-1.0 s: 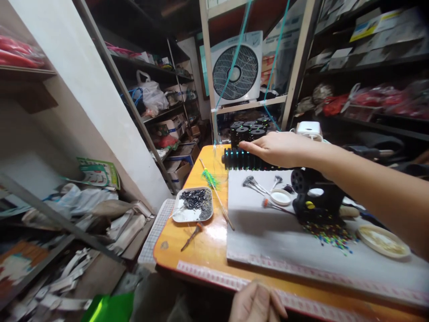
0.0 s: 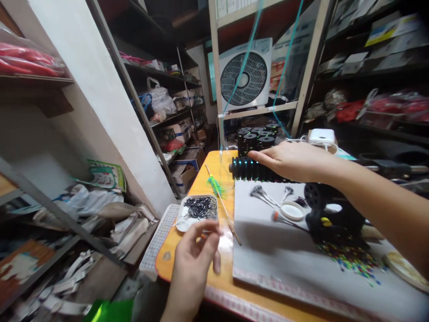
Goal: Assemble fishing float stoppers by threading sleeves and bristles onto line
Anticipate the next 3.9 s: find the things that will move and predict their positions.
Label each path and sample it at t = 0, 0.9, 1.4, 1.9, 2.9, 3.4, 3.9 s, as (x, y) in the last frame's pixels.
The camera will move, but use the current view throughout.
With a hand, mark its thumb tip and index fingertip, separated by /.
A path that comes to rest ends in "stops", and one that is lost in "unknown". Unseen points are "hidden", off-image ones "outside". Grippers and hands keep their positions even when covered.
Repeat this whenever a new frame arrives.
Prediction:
row of black line spools on winder shaft: (265, 170) (263, 171) (262, 171) (260, 170) (258, 171) stops
left hand: (223, 233)/(222, 232) (238, 192)/(229, 203) (248, 232)/(232, 240) (221, 206)/(215, 218) outside outside outside

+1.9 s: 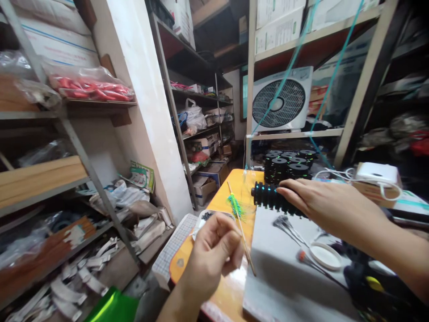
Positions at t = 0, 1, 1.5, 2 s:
left hand: (240, 225)/(233, 236) outside outside outside
right hand: (280, 194)/(283, 186) (283, 191)/(289, 193) unknown

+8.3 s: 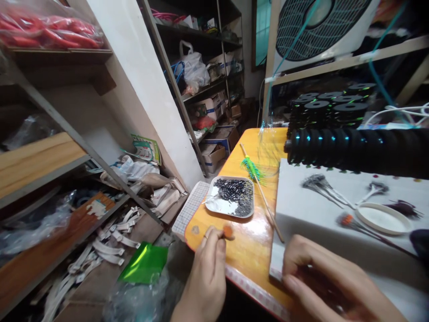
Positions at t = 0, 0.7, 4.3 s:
left hand: (221, 240)/(231, 233) (223, 193)/(218, 189) (212, 250)/(219, 263)
right hand: (283, 269)/(292, 293) (284, 268)/(285, 287) unknown

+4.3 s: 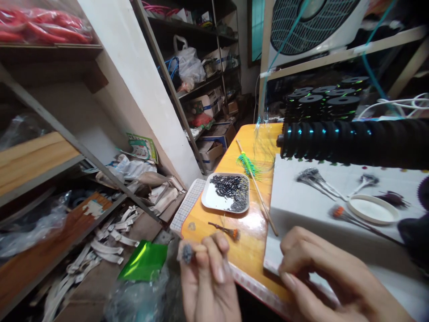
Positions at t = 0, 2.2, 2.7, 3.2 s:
small bristle bundle with grey tip: (189, 255) hidden hidden (235, 249)
left hand: (205, 245)/(212, 258) (220, 197)/(217, 195) (223, 194)/(219, 195) (267, 255)/(262, 259)

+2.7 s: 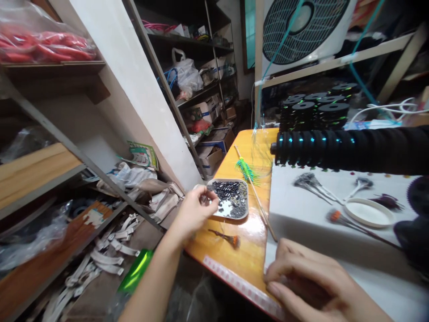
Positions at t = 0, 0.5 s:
left hand: (223, 200)/(218, 201) (265, 262)/(262, 267)
right hand: (266, 275)/(273, 296) (269, 286)/(291, 301)

